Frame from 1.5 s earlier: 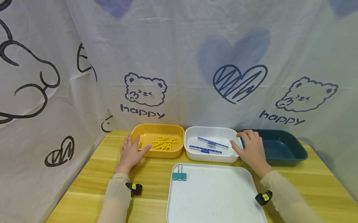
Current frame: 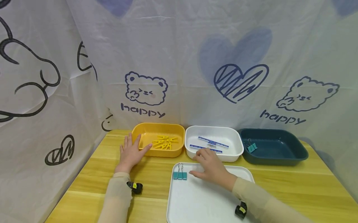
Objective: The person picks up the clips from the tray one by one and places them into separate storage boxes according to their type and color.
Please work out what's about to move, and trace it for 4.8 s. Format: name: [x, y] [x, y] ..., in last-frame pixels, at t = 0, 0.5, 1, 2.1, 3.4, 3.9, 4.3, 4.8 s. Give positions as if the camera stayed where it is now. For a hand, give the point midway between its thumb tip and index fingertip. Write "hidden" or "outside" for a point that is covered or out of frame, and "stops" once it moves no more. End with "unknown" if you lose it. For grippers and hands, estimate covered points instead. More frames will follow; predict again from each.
large teal binder clip: [180, 175] [180, 175] [180, 175] [187, 171] [213, 157] [223, 153] [233, 150] [243, 145]
right hand: [189, 163] [184, 173] [183, 174] [189, 168] [214, 158] [224, 156] [232, 152] [242, 148]

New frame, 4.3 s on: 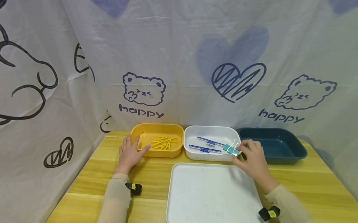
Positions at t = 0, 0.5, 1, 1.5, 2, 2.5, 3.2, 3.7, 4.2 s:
large teal binder clip: [232, 149] [241, 144] [249, 142] [256, 141] [259, 140] [261, 140] [260, 144] stops
right hand: [231, 152] [241, 148] [248, 145] [255, 144] [258, 143] [259, 142] [259, 146] stops

